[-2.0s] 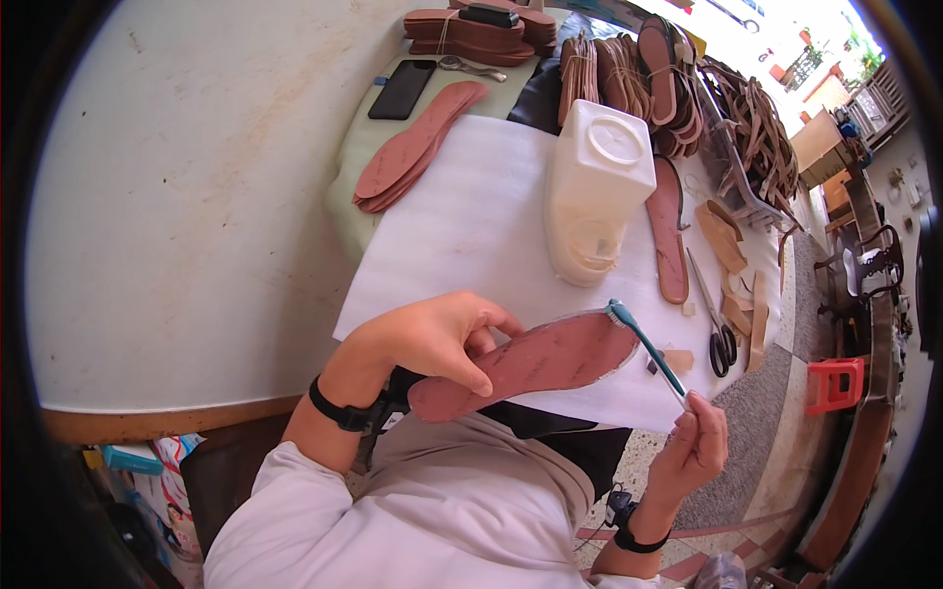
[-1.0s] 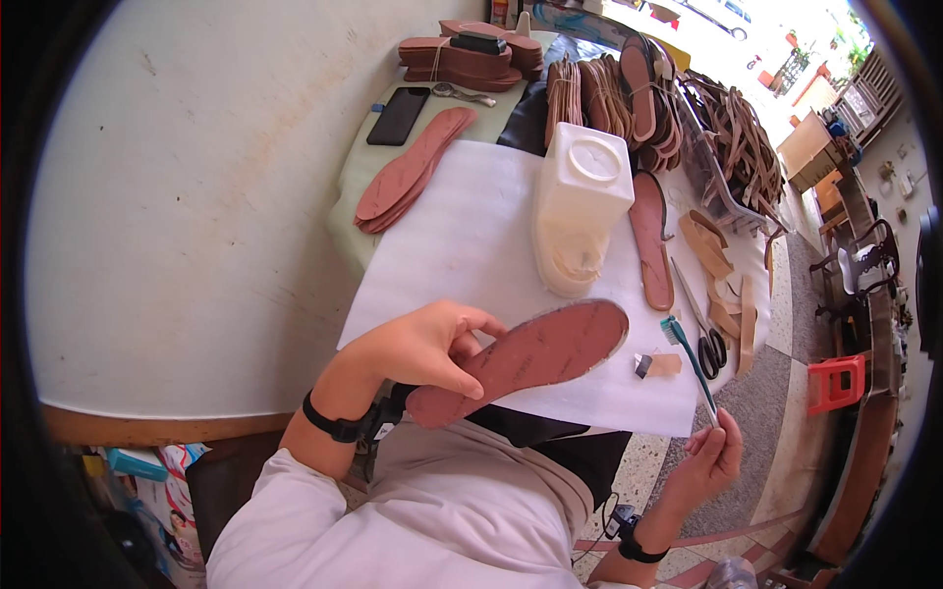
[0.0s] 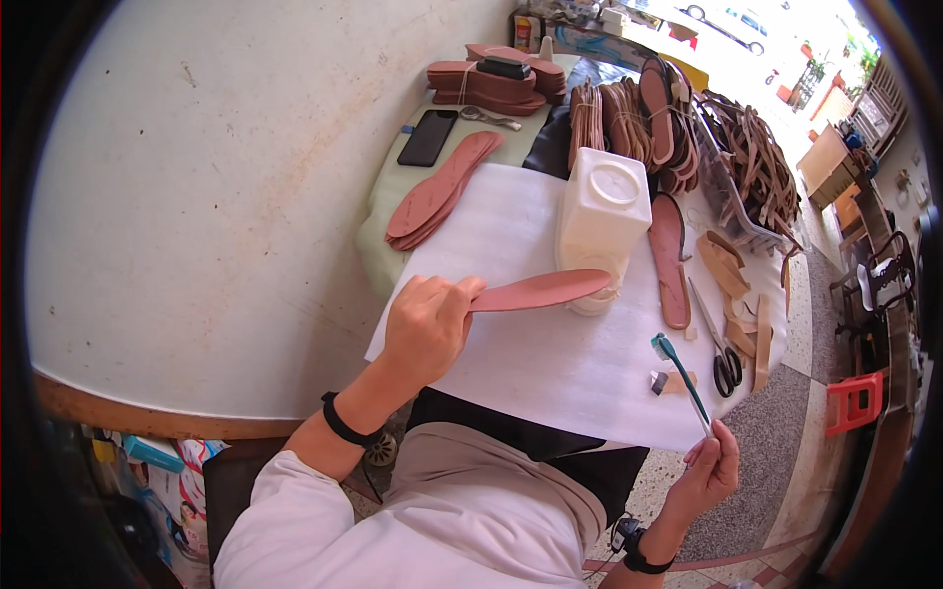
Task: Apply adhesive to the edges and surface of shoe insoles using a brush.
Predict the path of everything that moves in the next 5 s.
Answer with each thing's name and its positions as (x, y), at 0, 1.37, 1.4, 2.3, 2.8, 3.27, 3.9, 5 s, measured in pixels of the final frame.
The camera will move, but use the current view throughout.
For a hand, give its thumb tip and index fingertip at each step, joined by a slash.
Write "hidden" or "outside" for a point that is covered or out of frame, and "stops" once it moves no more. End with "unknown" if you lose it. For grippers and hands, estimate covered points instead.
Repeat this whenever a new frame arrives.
reddish-brown insole: (516, 294) (514, 333) (513, 335) (508, 355) (510, 362) (514, 379) (524, 381) (531, 384)
teal and white toothbrush: (687, 383) (663, 307) (661, 306) (644, 300) (644, 300) (655, 320) (675, 317) (599, 384)
left hand: (462, 304)/(476, 285) (473, 329)/(496, 277) (469, 331)/(495, 278) (460, 370)/(472, 309) (465, 380)/(478, 322) (477, 389)/(492, 338) (503, 389)/(518, 340) (515, 384)/(529, 330)
right hand: (711, 442)/(714, 425) (713, 352)/(712, 339) (710, 349)/(710, 337) (688, 337)/(688, 328) (687, 337)/(686, 329) (699, 360)/(691, 354) (712, 372)/(706, 361) (654, 421)/(654, 410)

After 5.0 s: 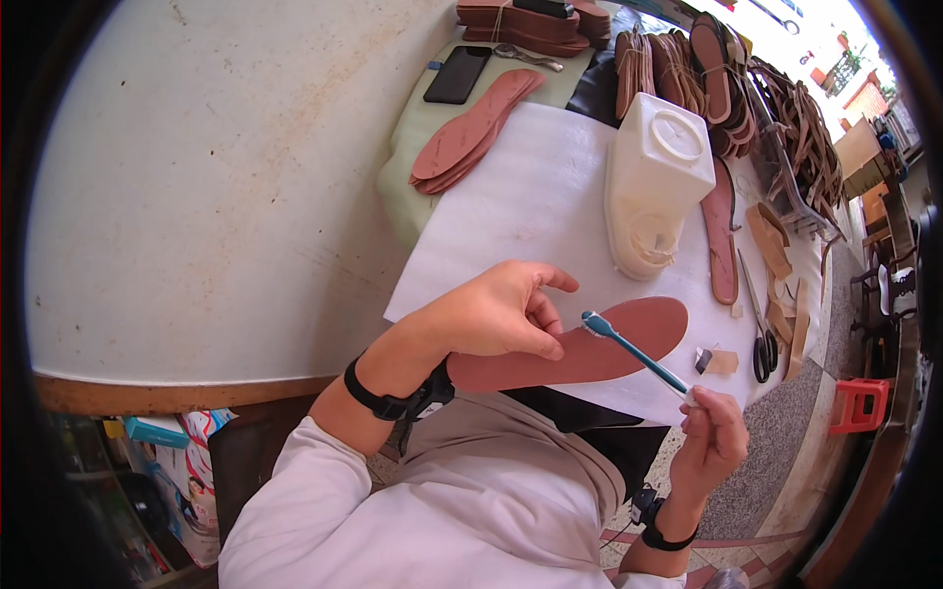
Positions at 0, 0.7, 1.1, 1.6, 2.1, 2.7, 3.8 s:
reddish-brown insole: (570, 353) (568, 358) (565, 354) (574, 340) (588, 327) (596, 314) (601, 306)
teal and white toothbrush: (642, 358) (698, 342) (711, 346) (713, 353) (701, 363) (653, 384) (646, 388)
left hand: (555, 353)/(570, 291) (550, 356)/(568, 293) (546, 354)/(564, 292) (550, 345)/(563, 283) (566, 333)/(574, 277) (576, 317)/(579, 269) (582, 313)/(586, 270)
right hand: (696, 404)/(698, 392) (736, 401)/(738, 386) (743, 409)/(744, 396) (730, 419)/(736, 407) (717, 426)/(722, 417) (685, 436)/(689, 431) (685, 431)/(686, 427)

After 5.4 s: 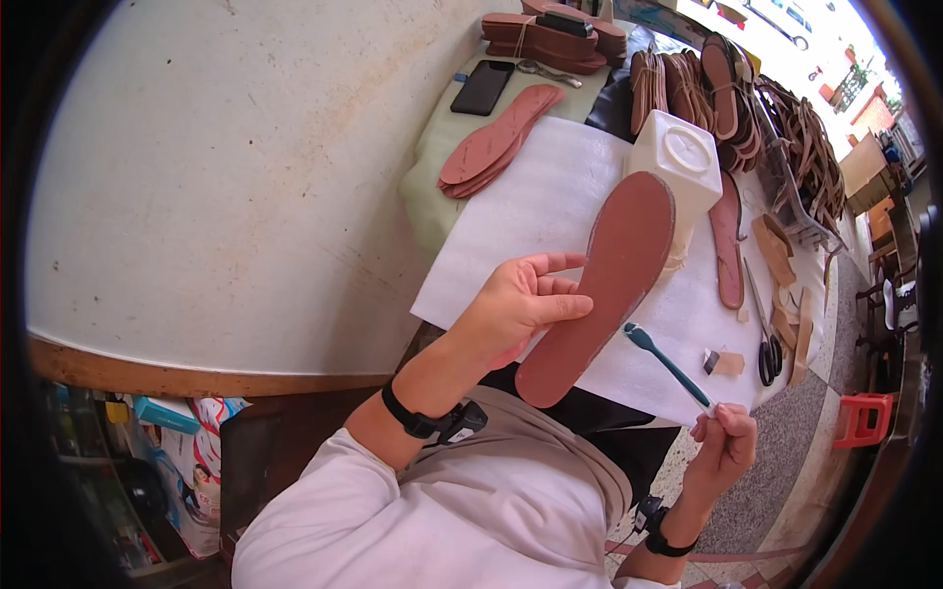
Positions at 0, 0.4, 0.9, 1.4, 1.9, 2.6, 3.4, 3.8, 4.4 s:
reddish-brown insole: (604, 292) (594, 271) (582, 251) (586, 256) (595, 268) (587, 281) (516, 241) (552, 324) (569, 347)
teal and white toothbrush: (670, 368) (641, 375) (620, 388) (617, 394) (661, 369) (707, 372) (718, 363) (722, 354) (649, 377)
left hand: (583, 302)/(585, 259) (578, 281)/(561, 236) (567, 264)/(545, 222) (572, 266)/(553, 227) (579, 281)/(559, 230) (538, 285)/(569, 220) (469, 224)/(418, 150) (542, 251)/(511, 187) (586, 262)/(568, 221)
right hand: (715, 416)/(718, 413) (694, 416)/(696, 413) (674, 421)/(676, 422) (674, 419)/(676, 419) (705, 413)/(710, 410) (730, 427)/(734, 429) (742, 422)/(743, 420) (750, 416)/(754, 413) (704, 411)/(705, 406)

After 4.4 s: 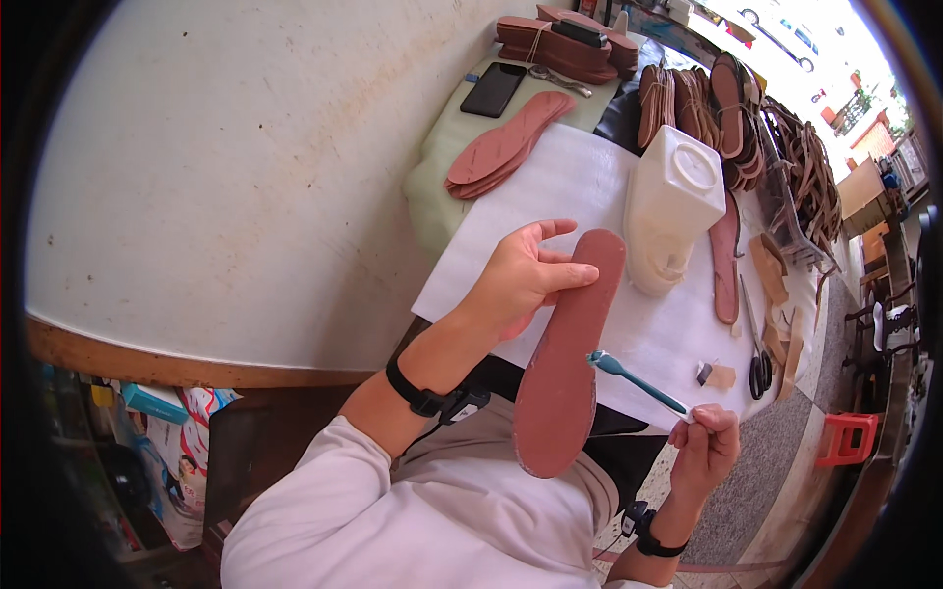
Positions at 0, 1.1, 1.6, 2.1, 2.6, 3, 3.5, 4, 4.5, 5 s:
reddish-brown insole: (567, 353) (563, 372) (558, 376) (564, 375) (558, 368) stops
teal and white toothbrush: (644, 386) (680, 326) (663, 327) (673, 326) (711, 300) (698, 284) (706, 303) (706, 303) (700, 303) (693, 309)
left hand: (590, 271)/(572, 229) (602, 303)/(589, 245) (606, 325)/(594, 246) (605, 319)/(589, 243) (587, 298)/(564, 237) unknown
right hand: (695, 421)/(698, 416) (717, 381)/(717, 378) (707, 383)/(706, 381) (715, 385)/(715, 383) (745, 359)/(744, 357) (729, 326)/(732, 326) (737, 355)/(732, 353) (724, 361)/(726, 355) (721, 362)/(723, 356) (717, 366)/(721, 361)

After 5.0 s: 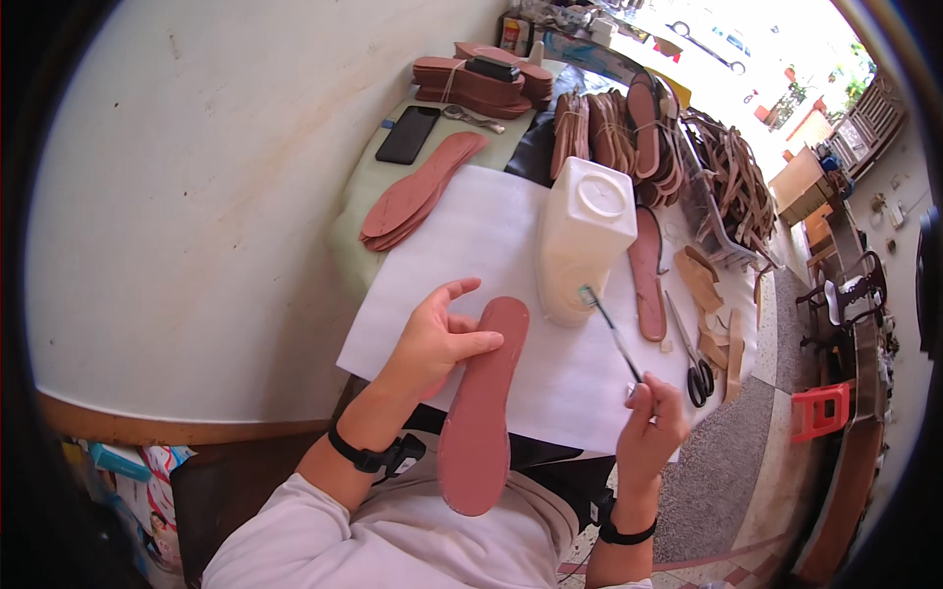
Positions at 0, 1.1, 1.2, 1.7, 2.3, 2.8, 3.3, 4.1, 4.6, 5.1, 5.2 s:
reddish-brown insole: (482, 405) (480, 405) (479, 405) (482, 406) (481, 404) (483, 401) (484, 401) (482, 396) (485, 388) (489, 383) (493, 380)
teal and white toothbrush: (614, 334) (559, 341) (556, 341) (564, 334) (580, 345) (575, 376) (565, 401) (584, 434) (630, 309) (612, 306) (614, 309)
left hand: (495, 338)/(474, 286) (506, 344)/(486, 288) (509, 344)/(488, 288) (508, 347)/(489, 288) (500, 337)/(481, 283) (497, 330)/(478, 283) (496, 328)/(474, 281) (490, 321)/(471, 279) (473, 315)/(459, 275) (469, 309)/(461, 273) (467, 310)/(461, 275)
right hand: (647, 386)/(650, 380) (630, 383)/(629, 373) (625, 381)/(625, 371) (626, 375)/(625, 368) (641, 391)/(637, 385) (633, 418)/(631, 412) (625, 439)/(625, 435) (654, 456)/(653, 452) (669, 339)/(668, 331) (636, 345)/(643, 338) (651, 347)/(658, 338)

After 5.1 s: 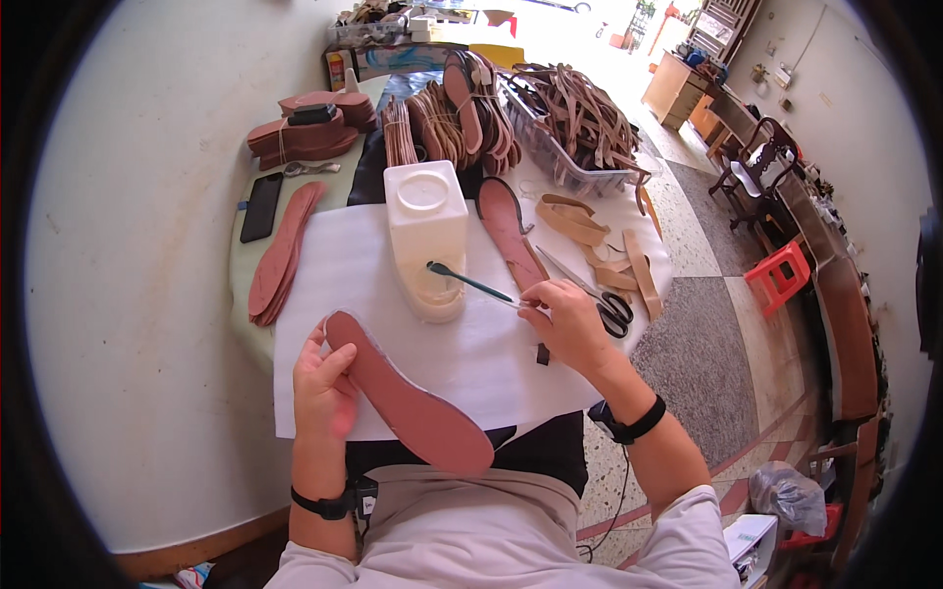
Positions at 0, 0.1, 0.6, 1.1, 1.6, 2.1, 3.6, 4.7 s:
reddish-brown insole: (402, 402) (404, 398) (405, 393) (409, 395) (410, 394) (408, 392) (408, 383) (401, 369)
brown edging strip: hidden hidden hidden (631, 173) (643, 176) (667, 148) (607, 344) (457, 315)
left hand: (350, 345)/(337, 316) (349, 347)/(338, 318) (350, 350)/(341, 319) (353, 354)/(331, 323) (355, 354)/(332, 321) (352, 355)/(338, 322) (353, 350)/(333, 319) (347, 366)/(304, 326)
right hand: (527, 310)/(531, 300) (541, 306)/(545, 295) (667, 246)/(667, 244) (645, 188)/(653, 191) (655, 184)/(652, 190) (710, 157)/(703, 162) (643, 236)/(607, 256) (464, 310)/(448, 301)

